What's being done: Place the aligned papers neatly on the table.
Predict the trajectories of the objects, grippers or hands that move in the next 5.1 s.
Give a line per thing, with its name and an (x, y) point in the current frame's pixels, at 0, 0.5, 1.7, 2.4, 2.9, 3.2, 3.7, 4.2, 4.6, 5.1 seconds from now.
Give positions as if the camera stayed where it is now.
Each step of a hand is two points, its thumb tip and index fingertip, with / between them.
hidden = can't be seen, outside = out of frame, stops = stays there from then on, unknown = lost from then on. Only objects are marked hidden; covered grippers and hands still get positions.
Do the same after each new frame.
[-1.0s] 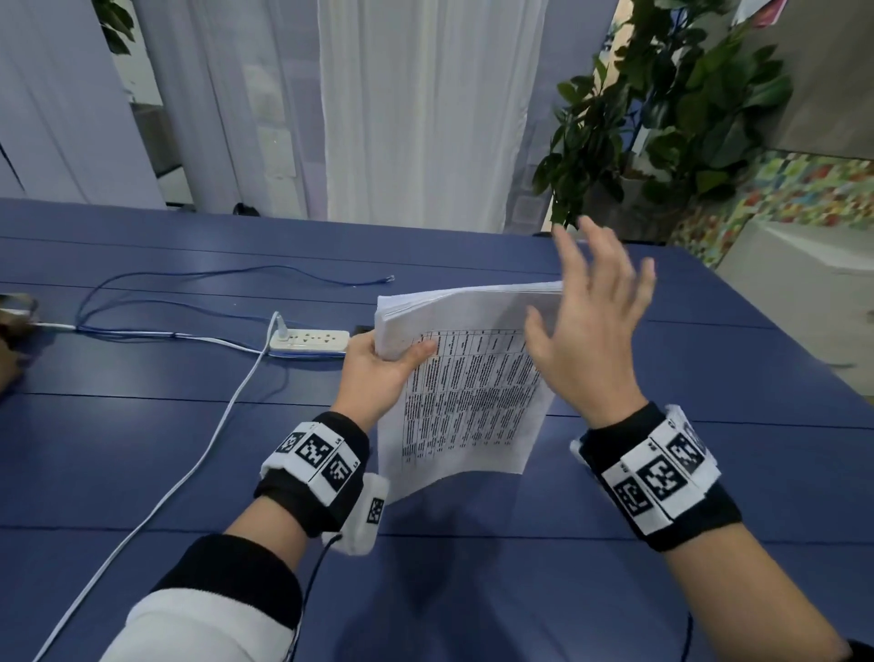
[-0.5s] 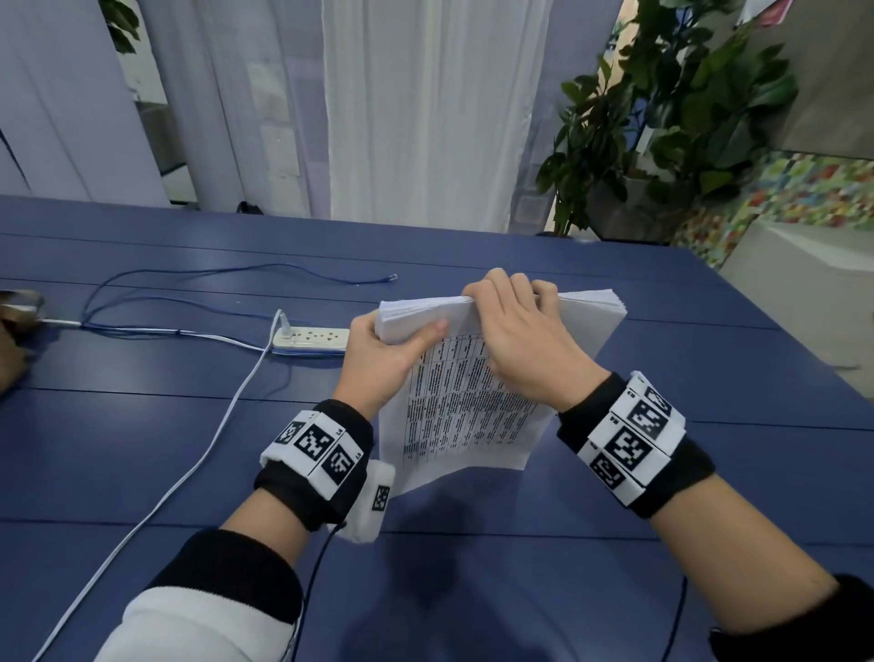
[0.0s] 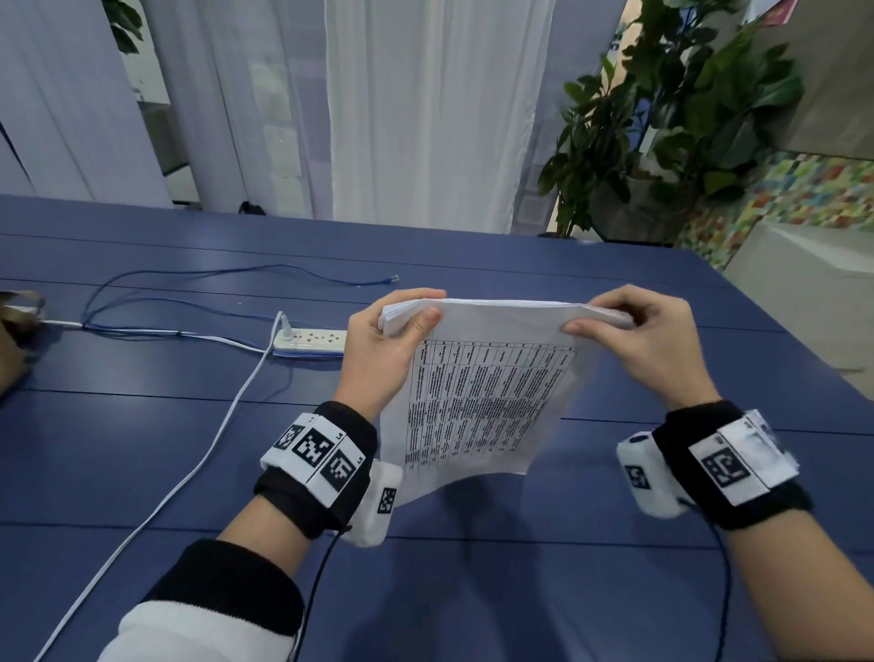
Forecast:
stack of printed white papers: (479, 393) (474, 359) (455, 424) (456, 461) (455, 452) (455, 456) stops
left hand: (438, 306)/(442, 299) (437, 279)/(421, 269) (430, 427)/(406, 442) (386, 477)/(395, 470) (385, 464)/(399, 466) (382, 503)/(397, 503) (387, 502)/(386, 519) (385, 474)/(395, 509) (391, 464)/(401, 496) (389, 462)/(400, 497)
right hand: (564, 323)/(584, 313) (526, 311)/(537, 294) (481, 440)/(506, 442) (503, 471)/(523, 476) (503, 459)/(518, 473) (536, 520)/(526, 532) (529, 514)/(535, 529) (538, 529)/(536, 540) (535, 526)/(536, 537) (554, 543)/(559, 536)

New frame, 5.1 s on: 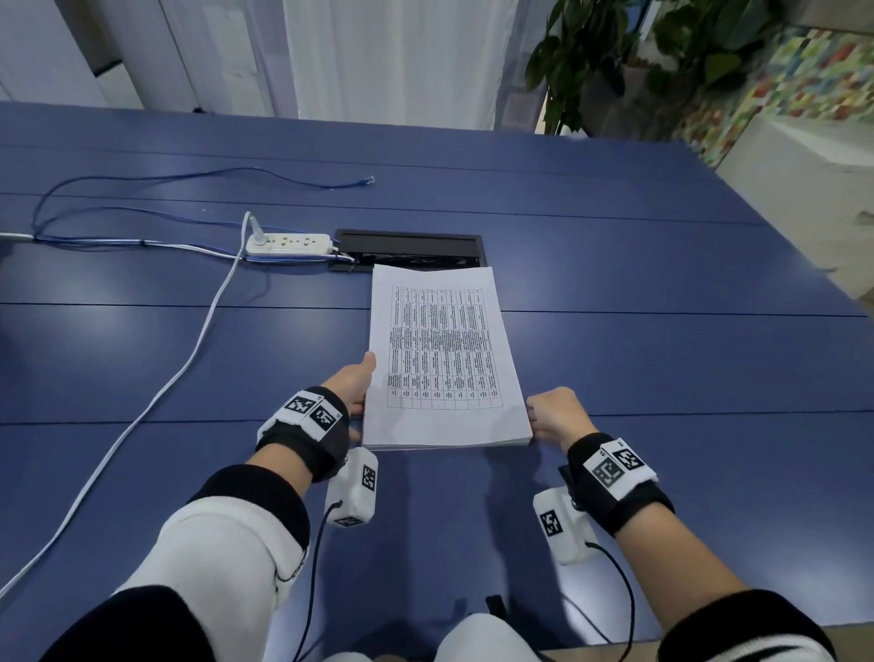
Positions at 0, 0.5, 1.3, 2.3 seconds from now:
left hand: (373, 352)/(387, 385) (368, 350)/(382, 385) (371, 351)/(386, 384) (363, 356)/(368, 383)
right hand: (531, 417)/(536, 409) (529, 404)/(526, 404) (527, 426)/(529, 435) (535, 423)/(540, 420)

